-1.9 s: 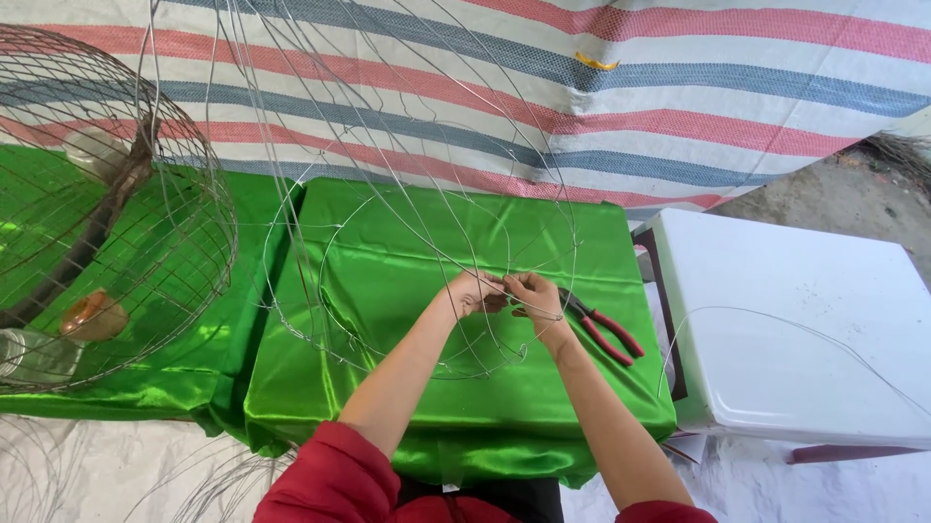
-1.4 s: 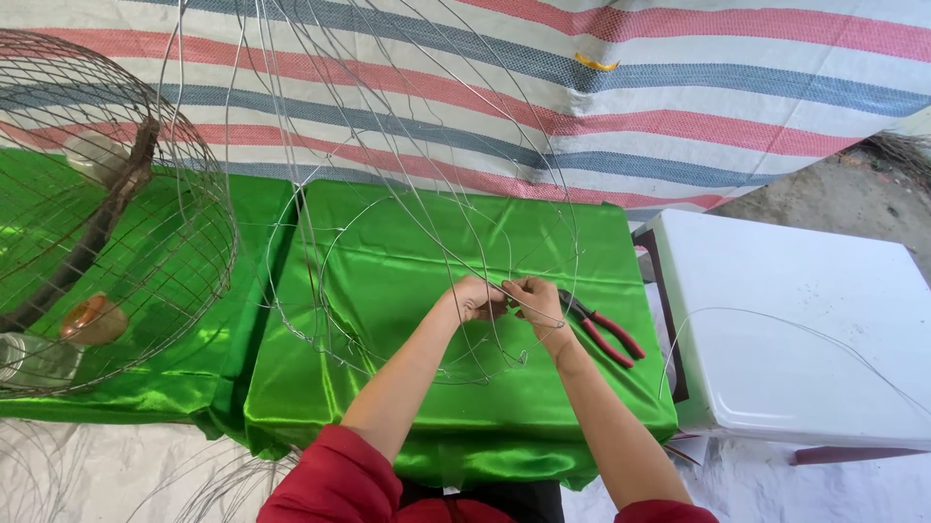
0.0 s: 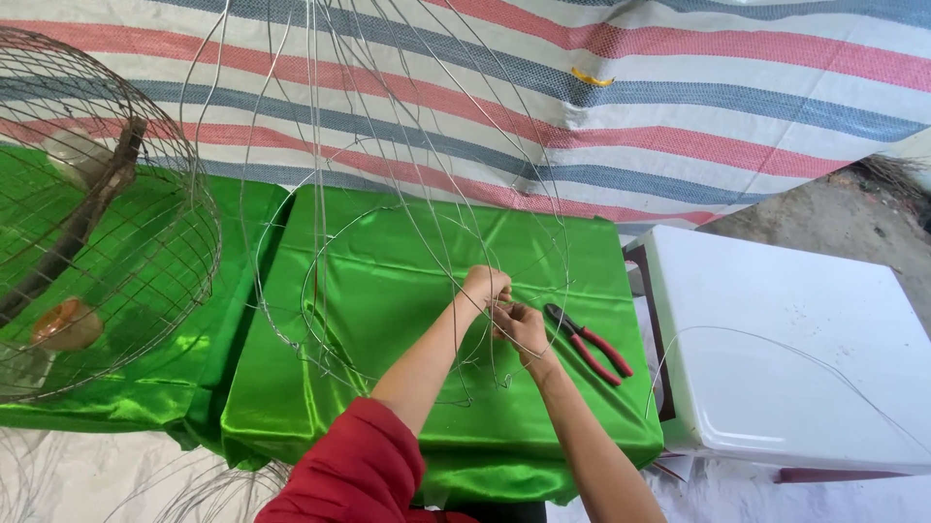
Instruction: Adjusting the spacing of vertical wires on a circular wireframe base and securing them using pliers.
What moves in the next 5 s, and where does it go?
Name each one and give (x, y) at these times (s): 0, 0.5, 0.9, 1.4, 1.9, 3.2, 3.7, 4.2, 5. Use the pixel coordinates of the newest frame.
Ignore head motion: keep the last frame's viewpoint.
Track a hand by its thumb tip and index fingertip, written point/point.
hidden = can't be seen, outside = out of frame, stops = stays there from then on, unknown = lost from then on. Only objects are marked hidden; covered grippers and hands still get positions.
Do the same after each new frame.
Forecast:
left hand: (507, 286)/(509, 283) (488, 303)/(489, 303) (503, 313)/(497, 317) (490, 334)/(490, 331) (504, 316)/(498, 308) (503, 309)/(498, 303) (500, 312)/(501, 309) (496, 315)/(495, 313) (494, 317)/(495, 315)
right hand: (491, 307)/(494, 313) (498, 303)/(500, 308) (503, 301)/(502, 305) (501, 299)/(505, 306) (500, 301)/(508, 310) (498, 300)/(504, 303) (499, 304)/(505, 307) (545, 300)/(541, 293) (569, 295)/(568, 269)

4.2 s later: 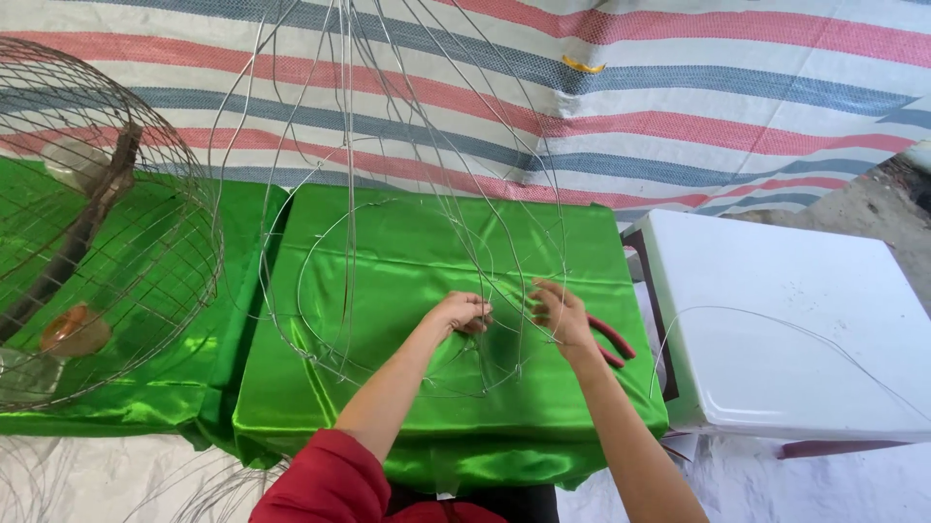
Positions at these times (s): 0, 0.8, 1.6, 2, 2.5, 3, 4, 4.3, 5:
right hand: (537, 289)/(534, 282) (561, 282)/(559, 256) (555, 280)/(556, 259) (555, 280)/(555, 259) (558, 279)/(554, 259) (557, 281)/(549, 266) (565, 279)/(548, 268) (559, 279)/(548, 276) (560, 273)/(557, 270)

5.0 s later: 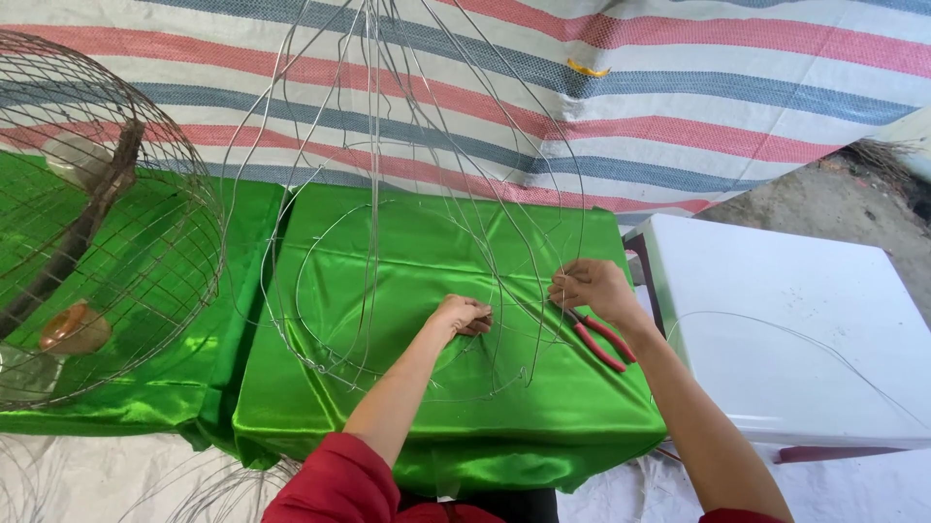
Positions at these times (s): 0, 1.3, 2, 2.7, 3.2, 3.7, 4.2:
right hand: (562, 279)/(559, 276) (551, 276)/(551, 276) (564, 278)/(553, 269) (560, 279)/(554, 263) (557, 280)/(550, 264) (561, 276)/(549, 271) (528, 306)/(521, 300)

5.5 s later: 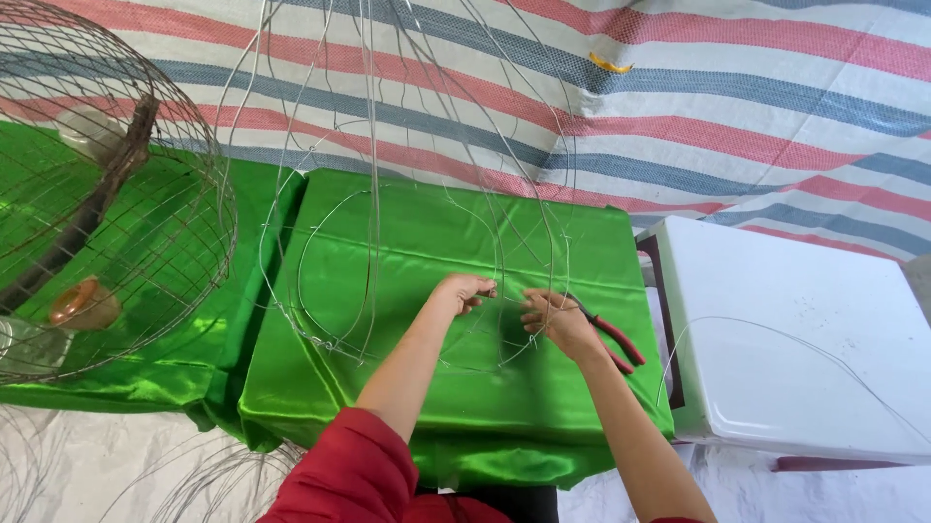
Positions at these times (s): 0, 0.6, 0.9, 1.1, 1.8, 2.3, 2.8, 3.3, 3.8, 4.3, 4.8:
dome-shaped silver wire frame: (406, 208) (427, 206) (423, 205) (423, 202) (429, 208) (414, 205) (417, 209) stops
red-handled pliers: (604, 331) (591, 325) (591, 325) (589, 326) (577, 303) (567, 303) (556, 297) (540, 310) (533, 318) stops
right hand: (531, 296)/(526, 293) (589, 331)/(603, 313) (589, 345)/(603, 324) (592, 347)/(602, 325) (580, 321)/(578, 312) (573, 317)/(571, 313) (569, 310)/(559, 300) (539, 323)/(539, 314) (529, 330)/(537, 325) stops

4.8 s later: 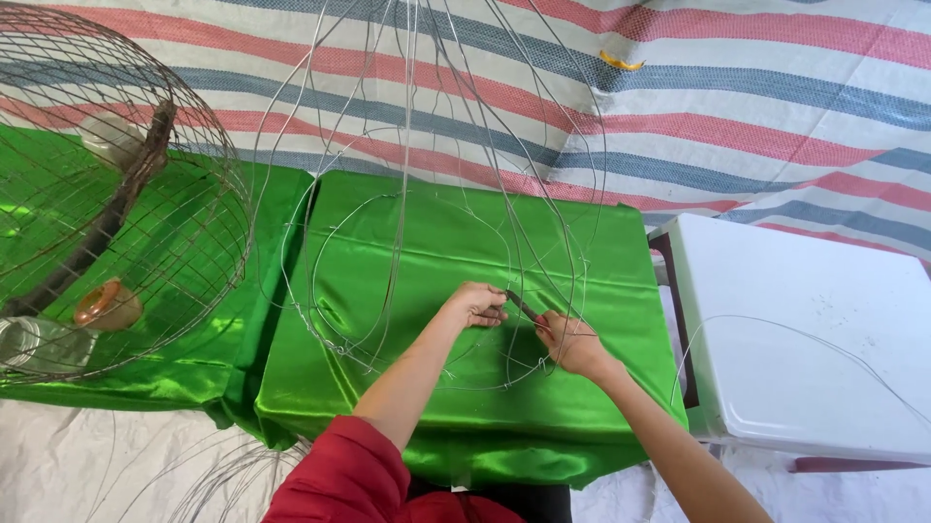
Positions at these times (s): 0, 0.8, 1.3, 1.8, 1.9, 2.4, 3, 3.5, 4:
dome-shaped silver wire frame: (431, 218) (437, 215) (446, 215) (452, 216) (451, 216) (442, 219) stops

